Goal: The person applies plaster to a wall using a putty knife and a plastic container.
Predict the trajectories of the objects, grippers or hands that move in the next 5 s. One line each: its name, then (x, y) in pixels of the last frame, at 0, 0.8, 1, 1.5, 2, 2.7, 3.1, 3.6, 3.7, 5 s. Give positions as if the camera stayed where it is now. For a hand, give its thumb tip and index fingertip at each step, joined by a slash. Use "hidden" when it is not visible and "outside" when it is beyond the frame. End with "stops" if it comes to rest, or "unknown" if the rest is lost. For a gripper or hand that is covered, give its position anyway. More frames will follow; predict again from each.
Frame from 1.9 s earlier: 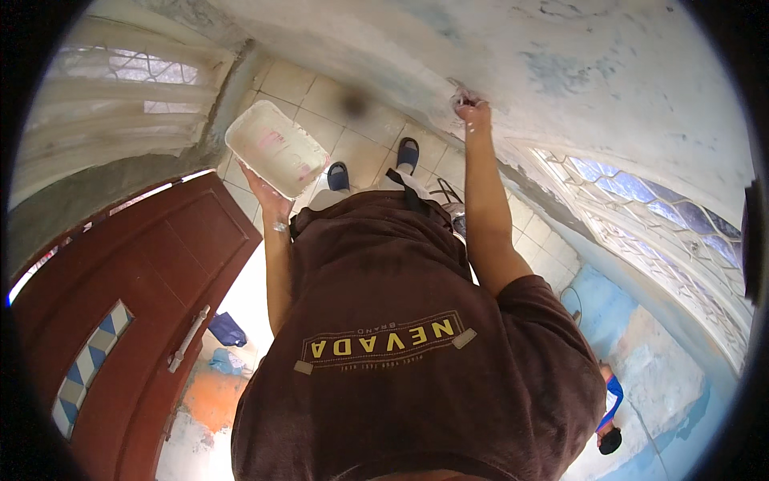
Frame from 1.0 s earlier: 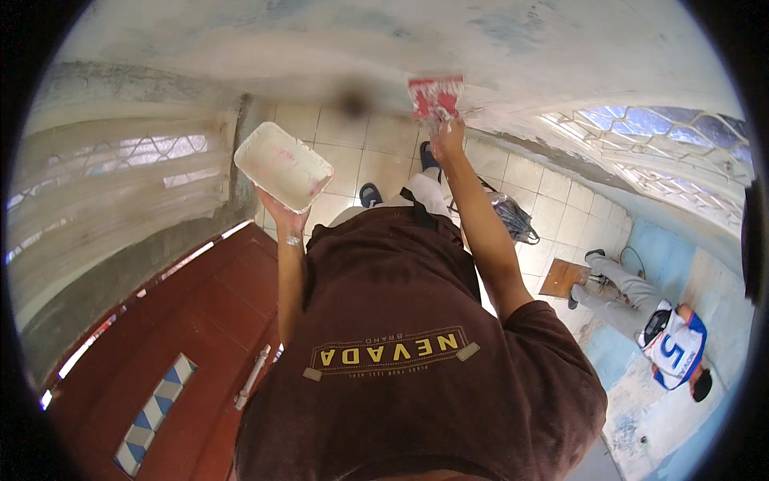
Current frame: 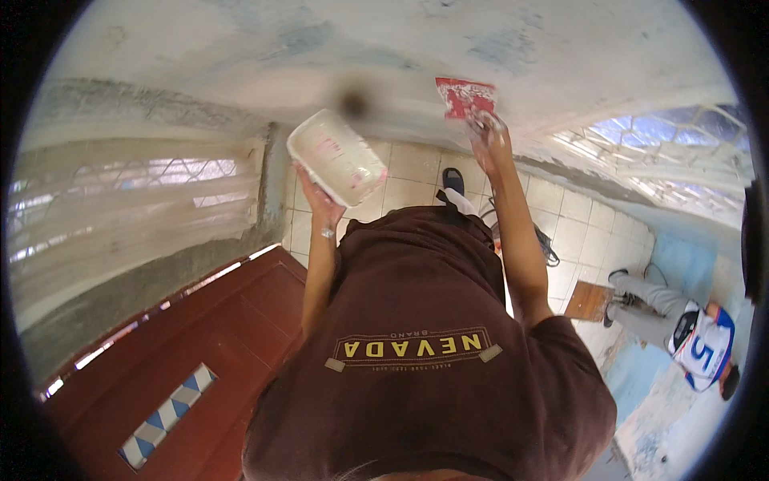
white plastic plaster tray: (336, 158) (357, 176) (360, 185) (354, 189) (358, 198) (348, 199) (353, 203) (350, 201) (346, 204) (361, 183)
red putty knife: (466, 100) (362, 183) (370, 181) (348, 193) (347, 215) (342, 210) (344, 217) (340, 209) (343, 205) (464, 185)
left hand: (295, 166)/(323, 144) (315, 182)/(347, 152) (316, 187)/(352, 155) (311, 195)/(343, 161) (318, 200)/(348, 175) (307, 211)/(338, 178) (310, 206)/(346, 177) (310, 206)/(346, 177) (306, 207)/(341, 177) (321, 185)/(355, 164)
right hand: (488, 116)/(479, 110) (378, 193)/(376, 177) (376, 200)/(376, 179) (362, 201)/(362, 188) (354, 232)/(357, 220) (346, 218)/(352, 210) (352, 219)/(355, 207) (347, 220)/(350, 207) (351, 216)/(357, 202) (481, 202)/(475, 189)

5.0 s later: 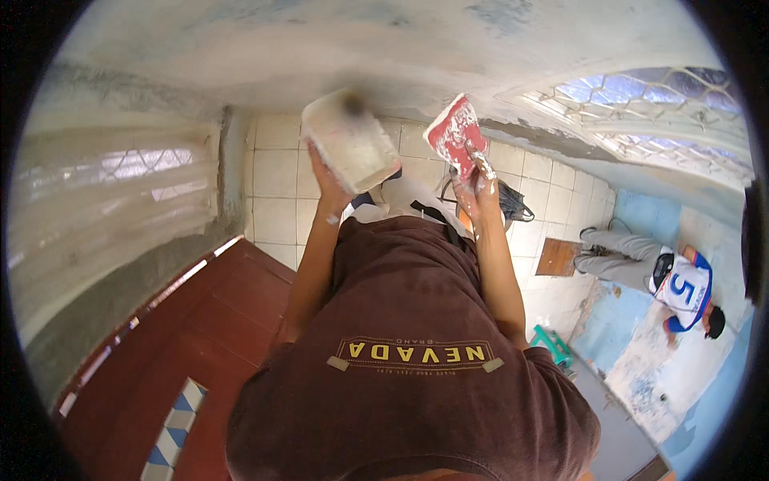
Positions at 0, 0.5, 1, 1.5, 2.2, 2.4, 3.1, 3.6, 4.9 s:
white plastic plaster tray: (350, 141) (304, 153) (301, 148) (271, 118) (277, 97) (285, 90) (284, 87) (291, 86) (325, 120)
red putty knife: (457, 136) (436, 97) (456, 107) (404, 77) (467, 100) (429, 99) (430, 82) (422, 99) (483, 93)
left hand: (308, 145)/(340, 122) (278, 154)/(303, 134) (275, 150)/(298, 131) (251, 113)/(277, 103) (257, 91)/(283, 85) (262, 86)/(290, 79) (262, 82)/(288, 77) (271, 77)/(300, 74) (307, 113)/(331, 105)
right hand: (476, 150)/(467, 139) (443, 94)/(438, 89) (455, 106)/(451, 103) (409, 87)/(406, 80) (473, 107)/(470, 103) (447, 93)/(442, 90) (433, 85)/(433, 80) (433, 97)/(423, 92) (486, 99)/(482, 94)

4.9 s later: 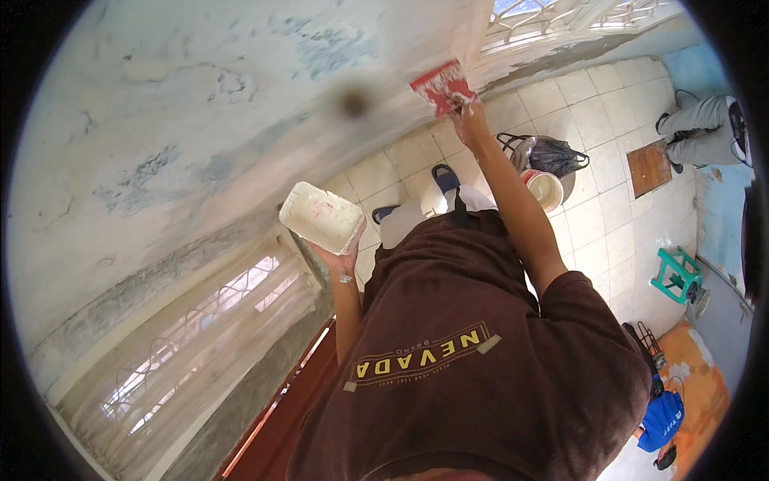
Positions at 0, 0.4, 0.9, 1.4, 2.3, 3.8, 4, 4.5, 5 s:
white plastic plaster tray: (322, 218) (325, 221) (326, 228) (323, 227) (314, 240) (285, 230) (282, 236) (272, 254) (270, 256)
red putty knife: (445, 88) (387, 92) (416, 76) (420, 121) (386, 118) (388, 131) (337, 119) (363, 146) (399, 95)
left hand: (304, 224)/(320, 202) (309, 224)/(325, 203) (309, 237)/(323, 214) (309, 239)/(321, 218) (298, 253)/(309, 227) (266, 242)/(279, 219) (263, 247)/(276, 224) (254, 260)/(269, 241) (254, 264)/(268, 246)
right hand: (451, 92)/(446, 89) (383, 99)/(388, 98) (419, 71)/(412, 63) (425, 109)/(413, 112) (394, 107)/(386, 108) (392, 129)/(391, 124) (335, 121)/(337, 120) (378, 139)/(371, 139) (406, 103)/(400, 94)

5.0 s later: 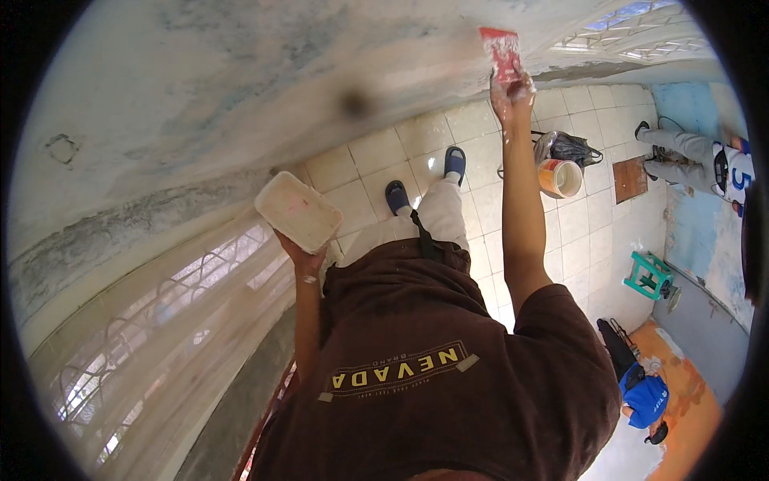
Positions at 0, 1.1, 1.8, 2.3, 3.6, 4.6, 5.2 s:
white plastic plaster tray: (298, 213) (332, 170) (343, 156) (352, 145) (338, 160) (323, 191) (413, 119)
red putty knife: (502, 55) (445, 101) (474, 81) (526, 13) outside (490, 31) (460, 124)
left hand: (276, 223)/(295, 201) (310, 178)/(332, 157) unknown
right hand: (508, 64)/(501, 55) (452, 89)/(443, 86) (489, 67)/(478, 69) (555, 36)/(543, 28) (548, 13)/(539, 5) (509, 37)/(497, 28) (477, 137)/(480, 116)

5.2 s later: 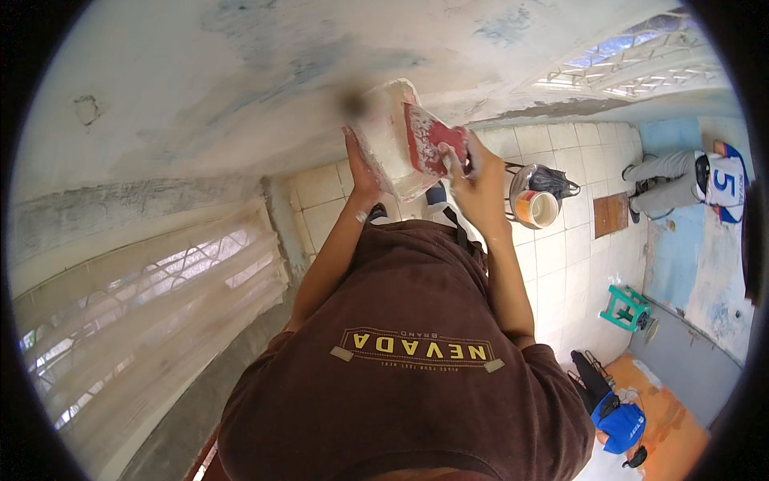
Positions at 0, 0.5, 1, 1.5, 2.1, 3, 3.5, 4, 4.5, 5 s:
white plastic plaster tray: (394, 138) (405, 140) (400, 144) (403, 132) (430, 137) (455, 127) (459, 123) (473, 132) (415, 159) (393, 181)
red putty knife: (433, 142) (413, 141) (426, 126) (407, 137) (468, 139) (490, 120) (497, 111) (522, 117) (509, 127) (519, 84)
left hand: (344, 130)/(379, 113) (360, 136)/(394, 113) (362, 133)/(397, 110) (363, 129)/(399, 111) (385, 121)/(427, 110) (421, 110)/(457, 104) (420, 112)/(452, 100) (437, 122)/(463, 111) (388, 161)/(403, 144) (364, 186)/(381, 167)
right hand: (447, 154)/(451, 136) (429, 153)/(433, 136) (436, 144)/(444, 127) (422, 146)/(428, 126) (480, 136)/(484, 124) (498, 124)/(499, 105) (506, 112)/(508, 96) (534, 116)/(531, 113) (517, 134)/(508, 129) (518, 89)/(513, 85)

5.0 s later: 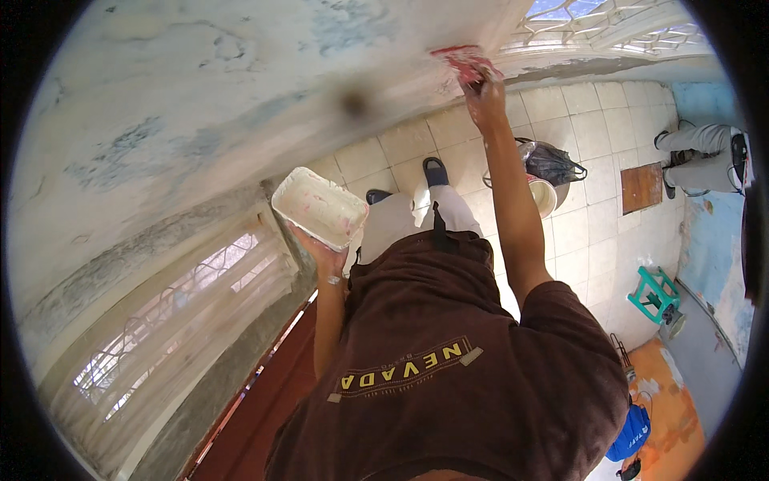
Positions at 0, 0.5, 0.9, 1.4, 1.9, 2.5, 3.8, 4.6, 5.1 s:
white plastic plaster tray: (320, 209) (313, 198) (320, 191) (320, 185) (318, 190) (321, 191) (323, 186) (322, 181) (318, 179)
red putty knife: (466, 64) (445, 65) (466, 91) (425, 113) (473, 74) (465, 68) (460, 56) (481, 57) (405, 81)
left hand: (287, 224)/(310, 195) (279, 210)/(304, 180) (289, 203)/(310, 178) (290, 192)/(314, 168) (289, 197)/(313, 173) (288, 200)/(313, 175) (293, 196)/(317, 170) (290, 192)/(315, 167) (286, 189)/(309, 163)
right hand: (464, 72)/(461, 66) (457, 62)/(449, 62) (461, 85)/(460, 84) (427, 110)/(422, 102) (487, 82)/(477, 75) (474, 77)/(468, 72) (478, 65)/(469, 61) (493, 72)/(480, 68) (418, 72)/(405, 75)

